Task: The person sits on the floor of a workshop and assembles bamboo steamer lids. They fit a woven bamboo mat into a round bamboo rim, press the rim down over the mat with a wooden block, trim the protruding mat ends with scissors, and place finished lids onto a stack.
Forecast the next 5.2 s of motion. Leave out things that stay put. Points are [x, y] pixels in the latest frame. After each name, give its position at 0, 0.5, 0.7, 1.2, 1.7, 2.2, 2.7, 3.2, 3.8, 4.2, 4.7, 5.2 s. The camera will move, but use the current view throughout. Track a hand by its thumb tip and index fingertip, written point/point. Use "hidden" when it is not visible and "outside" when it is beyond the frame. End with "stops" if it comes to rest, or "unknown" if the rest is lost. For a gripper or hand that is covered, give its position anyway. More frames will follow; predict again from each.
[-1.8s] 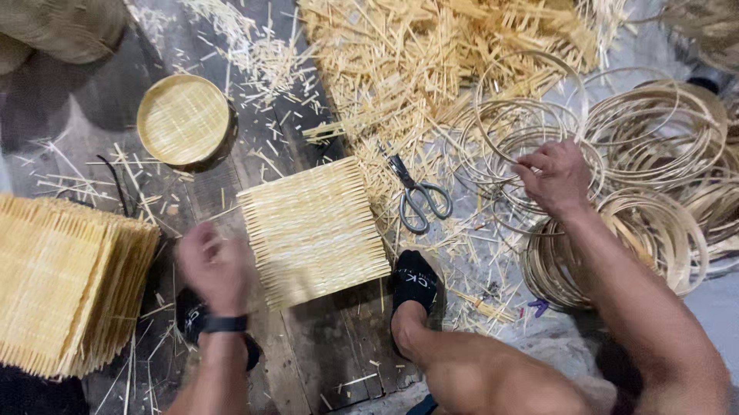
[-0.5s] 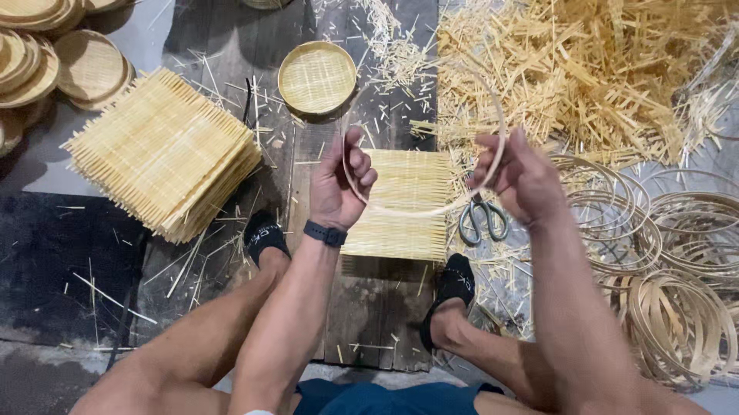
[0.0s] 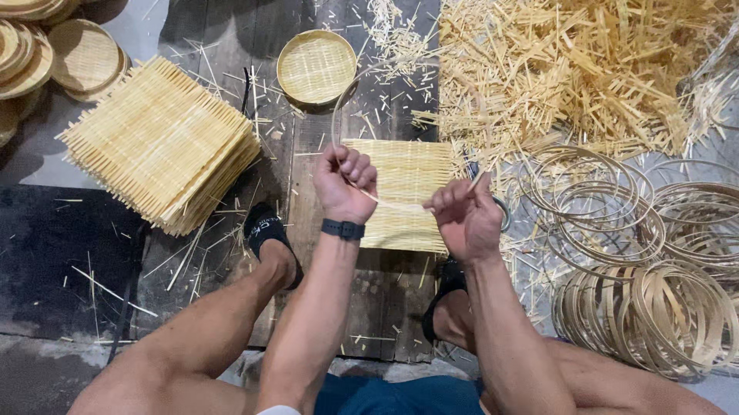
thin bamboo rim hoop: [410, 136] [410, 148] [408, 185] [394, 185] [392, 206] [392, 207] [395, 206] [399, 207] [398, 206] [400, 213] [398, 195] [386, 202]
round wooden press block with handle: hidden hidden hidden hidden hidden hidden hidden hidden hidden hidden [395, 186] [386, 200]
left hand: [332, 145]/[339, 162] [336, 161]/[344, 179] [337, 151]/[346, 166] [334, 157]/[337, 163] [349, 199]/[344, 191] [350, 199]/[345, 193] [355, 198]/[350, 193] [394, 163]/[393, 157] [395, 163]/[394, 165] [395, 162]/[386, 170] [387, 216]/[395, 206] [411, 204]/[363, 175]
right hand: [491, 175]/[463, 199] [495, 172]/[458, 172] [486, 164]/[471, 188] [450, 185]/[452, 183] [437, 202]/[441, 196] [437, 201]/[440, 196] [438, 198]/[441, 197] [376, 250]/[382, 211] [405, 159]/[403, 152] [421, 153]/[411, 165] [506, 228]/[513, 229] [471, 229]/[488, 214]

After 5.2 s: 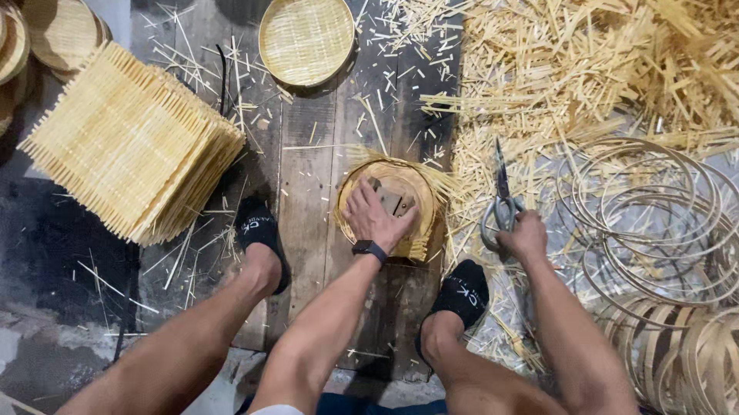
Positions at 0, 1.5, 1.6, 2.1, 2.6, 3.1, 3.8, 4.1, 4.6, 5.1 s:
thin bamboo rim hoop: [388, 204] [395, 224] [395, 224] [397, 226] [394, 224] [403, 226] [406, 228] [402, 230] stops
square woven bamboo mat: [395, 209] [394, 230] [394, 229] [396, 231] [393, 230] [403, 232] [400, 234] [395, 236] [389, 237] [390, 228]
round wooden press block with handle: [389, 202] [396, 225] [396, 225] [397, 225] [395, 224] [404, 225] [407, 227] [403, 229] stops
metal scissors: [503, 201] [442, 233] [448, 223] [465, 235] [469, 231] [471, 233] [463, 215] [465, 215] [455, 206] [465, 208]
left hand: [419, 207]/[362, 171] [384, 244]/[424, 218] [387, 251]/[421, 218] [429, 243]/[403, 204] [423, 243]/[405, 209] [437, 240]/[413, 207] [428, 251]/[418, 212] [417, 261]/[419, 219] [394, 270]/[420, 235] [412, 260]/[410, 204]
right hand: [494, 231]/[517, 213] [434, 254]/[458, 271] [442, 243]/[460, 255] [476, 256]/[504, 235] [477, 250]/[507, 235] [482, 257]/[508, 246] [480, 236]/[505, 218] [475, 229]/[496, 210] [479, 218]/[492, 216] [478, 216]/[493, 202]

